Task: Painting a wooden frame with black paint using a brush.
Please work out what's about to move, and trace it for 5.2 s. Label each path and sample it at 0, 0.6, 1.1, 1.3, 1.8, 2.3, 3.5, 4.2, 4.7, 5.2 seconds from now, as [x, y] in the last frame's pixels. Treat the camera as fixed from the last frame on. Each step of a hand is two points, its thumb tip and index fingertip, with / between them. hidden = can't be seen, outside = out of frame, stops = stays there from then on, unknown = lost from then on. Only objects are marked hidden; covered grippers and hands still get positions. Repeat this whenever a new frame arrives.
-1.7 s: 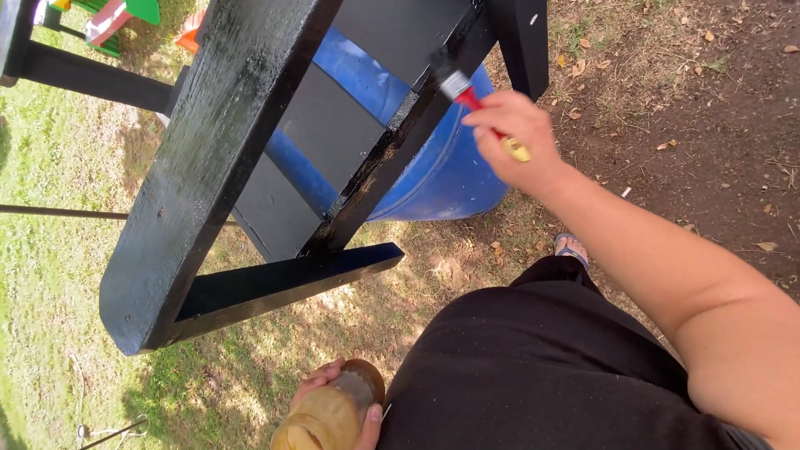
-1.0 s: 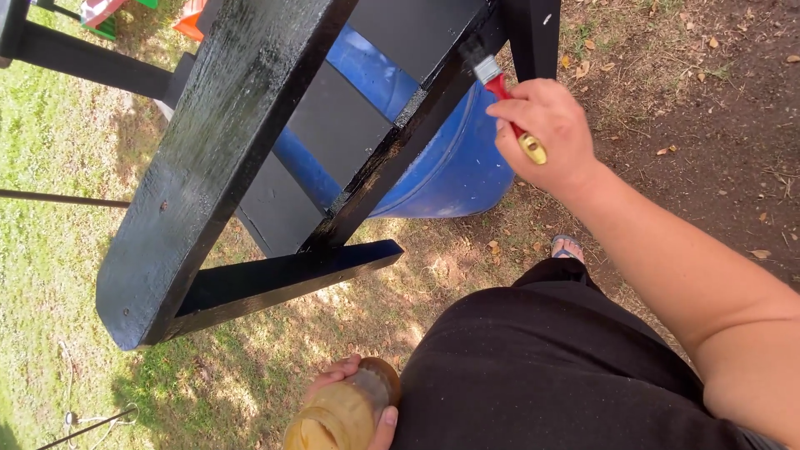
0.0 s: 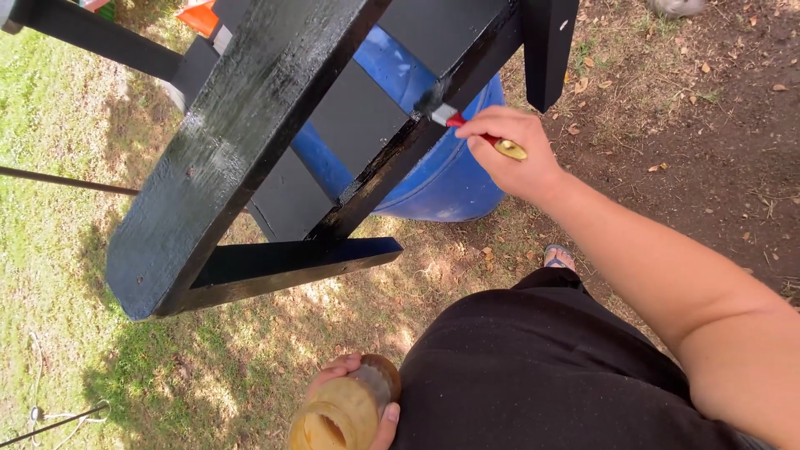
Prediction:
red-handled paintbrush: [468, 126] [535, 74] [506, 99] [541, 66] [500, 103] [516, 73] [550, 52] [563, 44] [563, 68] [554, 87]
yellowish jar of amber liquid: [345, 406] [344, 401] [348, 388] [349, 391] [343, 393] [349, 385] [345, 366] [346, 367] [345, 374] [345, 374]
left hand: [390, 407]/[346, 370] [389, 400]/[343, 366] [393, 393]/[346, 357] [393, 394]/[345, 359] [387, 398]/[342, 363] [388, 392]/[342, 357] [382, 384]/[337, 343] [383, 385]/[335, 343] [382, 391]/[337, 349] [381, 393]/[336, 352]
right hand: [470, 138]/[458, 137] [531, 98]/[519, 93] [513, 114]/[501, 108] [543, 85]/[527, 80] [506, 120]/[491, 117] [523, 90]/[510, 81] [565, 61]/[547, 47] [563, 64]/[550, 48] [558, 96]/[548, 76] [550, 109]/[550, 88]

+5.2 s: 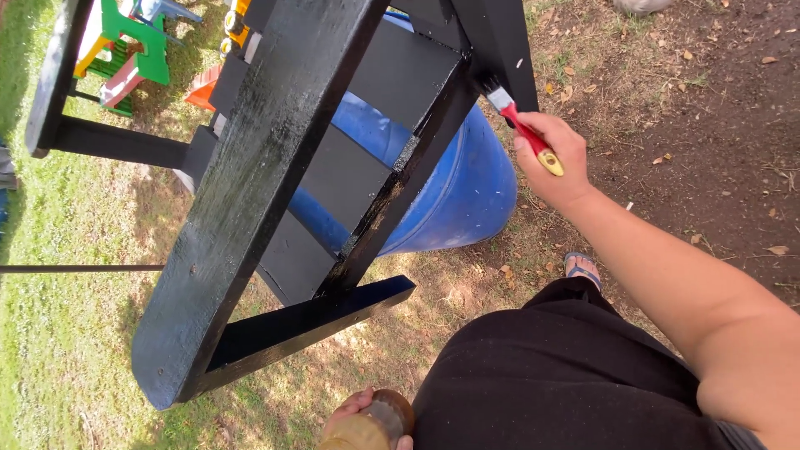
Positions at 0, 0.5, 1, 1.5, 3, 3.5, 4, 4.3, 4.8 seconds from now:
red-handled paintbrush: [518, 121] [490, 115] [477, 73] [487, 99] [449, 53] [530, 186] outside outside outside
yellowish jar of amber liquid: [369, 425] [364, 438] [360, 447] [354, 448] outside outside outside outside outside
left hand: [407, 441]/[357, 403] [404, 443]/[359, 409] outside/[353, 417] outside/[351, 416] outside/[339, 416] [366, 447]/[323, 410] outside/[301, 429] outside/[294, 446] outside/[303, 437]
right hand: [519, 141]/[514, 122] [495, 135]/[486, 119] [481, 101]/[472, 80] [484, 112]/[478, 107] [450, 74]/[441, 65] [520, 190]/[520, 177] outside outside outside/[313, 447]

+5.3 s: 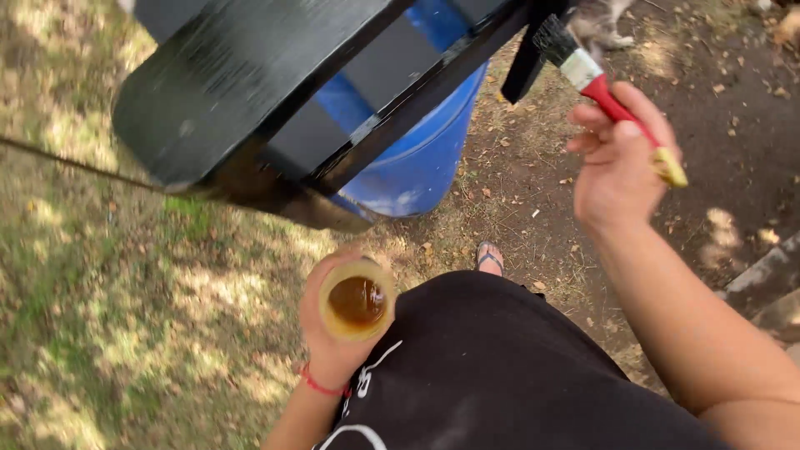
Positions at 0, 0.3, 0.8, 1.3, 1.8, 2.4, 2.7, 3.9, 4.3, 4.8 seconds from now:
red-handled paintbrush: [608, 101] [565, 68] [567, 53] [517, 84] [535, 60] [549, 46] [576, 8] outside outside outside
yellowish jar of amber liquid: [358, 297] [334, 309] [378, 266] [473, 208] [512, 196] [448, 211] [408, 222] [386, 230] [385, 234] [378, 245]
left hand: [397, 299]/[357, 257] [384, 304]/[345, 271] [424, 276]/[376, 231] [510, 219]/[459, 180] [544, 204]/[493, 166] [485, 224]/[447, 179] [452, 230]/[413, 185] [432, 237]/[398, 189] [431, 239]/[398, 190] [424, 248]/[388, 197]
right hand: [614, 124]/[618, 87] [564, 82]/[563, 57] [569, 69]/[563, 53] [525, 103]/[518, 87] [535, 77]/[524, 65] [549, 58]/[541, 51] [571, 25]/[570, 4] outside outside outside

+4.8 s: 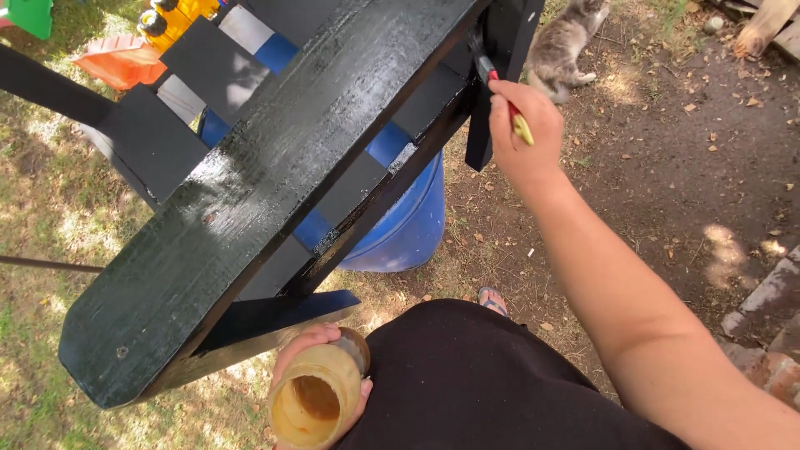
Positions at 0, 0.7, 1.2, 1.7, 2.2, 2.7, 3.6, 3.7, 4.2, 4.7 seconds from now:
red-handled paintbrush: [498, 85] [507, 53] [482, 106] [492, 105] [490, 75] [496, 99] [459, 178] [463, 192] [483, 211] [510, 148]
yellowish jar of amber liquid: [320, 389] [324, 393] [318, 390] [319, 393] [318, 393] [324, 396] [320, 385] [324, 384] [346, 384] [360, 406]
left hand: [368, 382]/[328, 335] [372, 386]/[334, 340] [367, 383]/[326, 336] [369, 386]/[330, 338] [368, 386]/[327, 338] [373, 387]/[336, 341] [371, 380]/[326, 335] [374, 378]/[331, 334] [395, 379]/[354, 335] [408, 395]/[361, 355]
right hand: [499, 97]/[491, 87] [508, 70]/[501, 53] [479, 111]/[472, 101] [494, 106]/[484, 103] [486, 86]/[480, 74] [493, 116]/[488, 103] [458, 189]/[449, 193] [463, 217]/[456, 197] [506, 235]/[479, 222] [510, 164]/[504, 153]

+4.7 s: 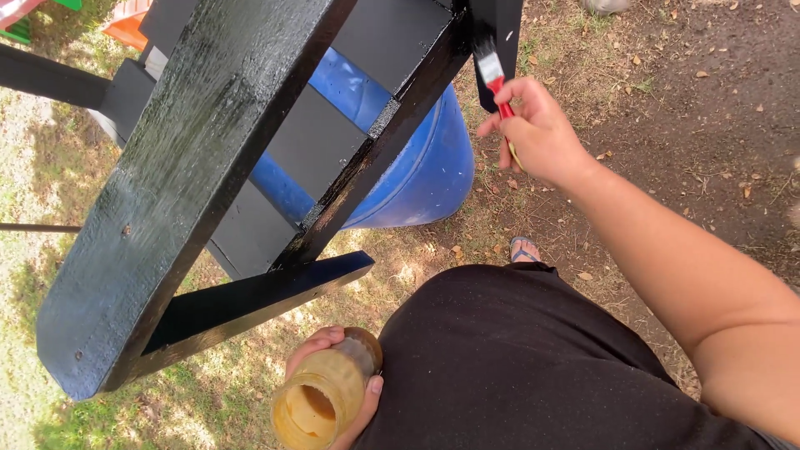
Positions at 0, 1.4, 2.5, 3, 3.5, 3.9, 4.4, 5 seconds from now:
red-handled paintbrush: [501, 100] [450, 138] [366, 255] [433, 182] [390, 226] [425, 189] [367, 239] [431, 147]
yellowish jar of amber liquid: [326, 390] [322, 407] [263, 437] outside [243, 445] [243, 443] [252, 429] [275, 424]
left hand: [377, 379]/[330, 341] [375, 392]/[325, 361] [306, 429]/[268, 390] [286, 444]/[249, 408] [284, 439]/[248, 402] [285, 434]/[249, 398] [298, 433]/[258, 387] [321, 413]/[279, 374]
right hand: [502, 120]/[494, 107] [455, 147]/[446, 136] [372, 266]/[369, 250] [438, 190]/[432, 201] [395, 237]/[393, 218] [425, 203]/[420, 192] [367, 248]/[367, 241] [434, 154]/[432, 159]

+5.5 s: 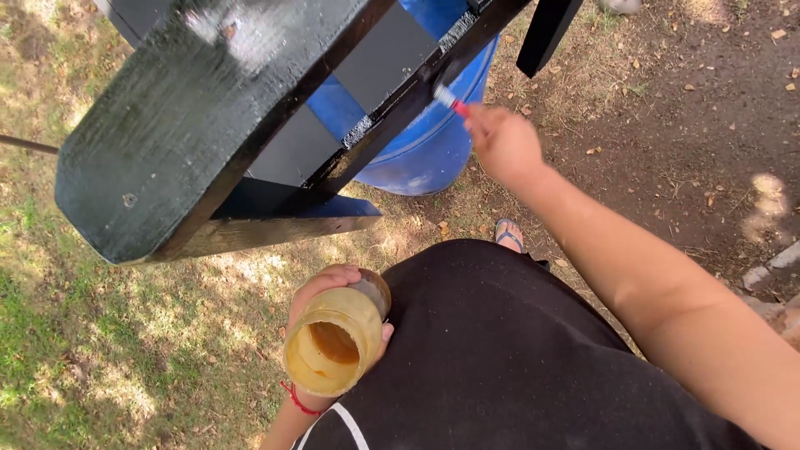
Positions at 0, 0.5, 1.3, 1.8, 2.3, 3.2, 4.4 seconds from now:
red-handled paintbrush: [465, 112] [494, 85] [487, 153] [517, 231] [559, 342] [448, 308] [440, 236]
yellowish jar of amber liquid: [336, 334] [333, 325] [438, 300] [381, 318] [365, 350] [357, 337] [352, 277]
left hand: [390, 328]/[348, 280] [387, 318]/[344, 271] [492, 284]/[437, 245] [417, 336]/[362, 281] [382, 343]/[333, 314] [373, 335]/[324, 307] [386, 285]/[355, 255]
right hand: [470, 120]/[458, 108] [500, 95]/[493, 88] [503, 165]/[478, 144] unknown

